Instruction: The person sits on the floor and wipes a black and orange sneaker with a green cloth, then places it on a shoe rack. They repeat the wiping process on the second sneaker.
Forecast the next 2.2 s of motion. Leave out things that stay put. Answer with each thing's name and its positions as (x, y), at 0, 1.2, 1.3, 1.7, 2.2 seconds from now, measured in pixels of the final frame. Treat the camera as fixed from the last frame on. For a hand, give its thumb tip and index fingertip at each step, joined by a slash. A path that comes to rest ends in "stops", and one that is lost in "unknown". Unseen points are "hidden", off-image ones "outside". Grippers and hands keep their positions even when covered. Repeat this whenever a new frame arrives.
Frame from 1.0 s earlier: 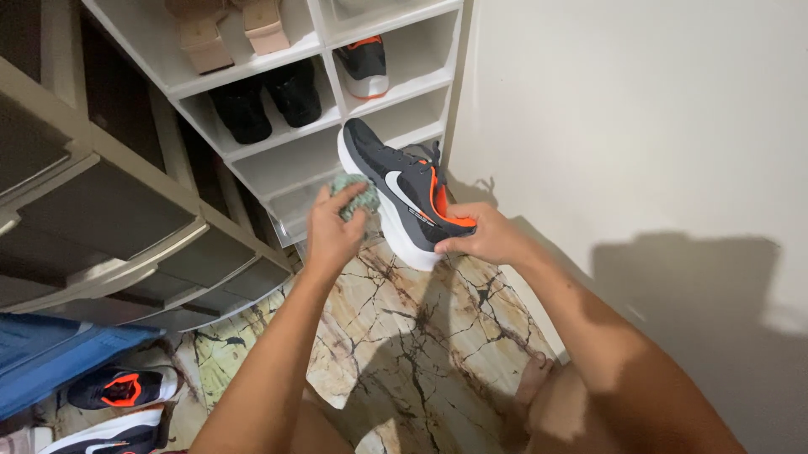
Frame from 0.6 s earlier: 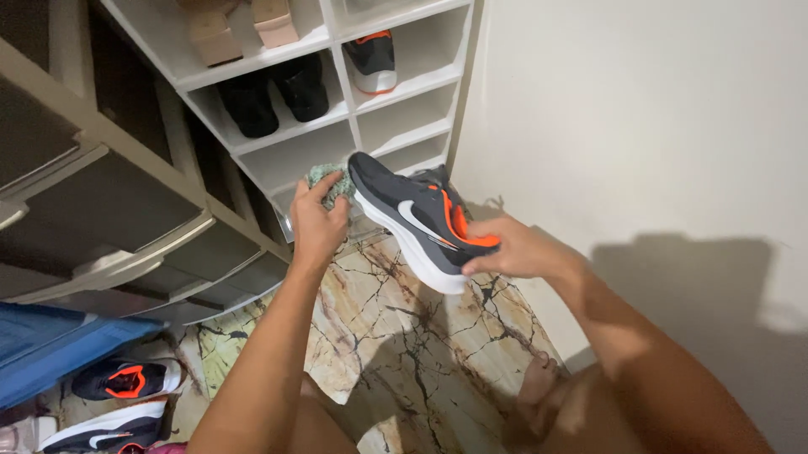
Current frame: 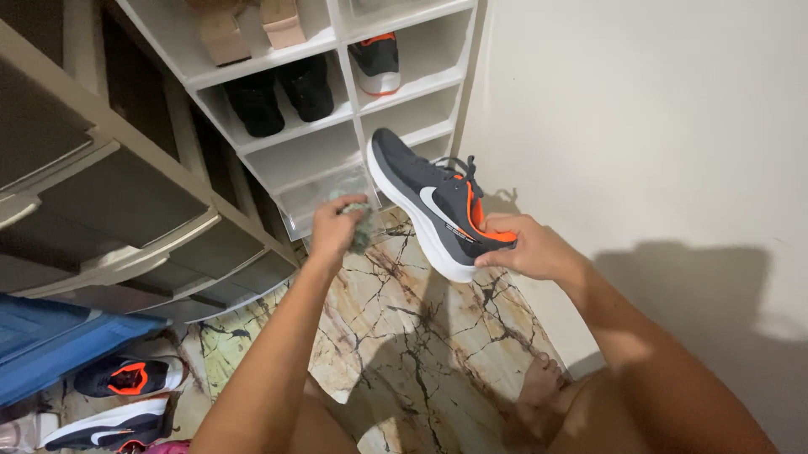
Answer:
black and orange sneaker: (433, 204) (414, 204) (414, 211) (417, 226) (426, 226)
green cloth: (356, 223) (372, 222) (372, 220) (374, 213) (381, 211)
left hand: (364, 210)/(369, 199) (379, 200)/(378, 209) (385, 205)/(386, 209) (396, 218)/(395, 216) (410, 219)/(402, 212)
right hand: (478, 269)/(476, 239) (457, 278)/(464, 261) (453, 281)/(454, 262) (463, 258)/(444, 245) (449, 247)/(452, 235)

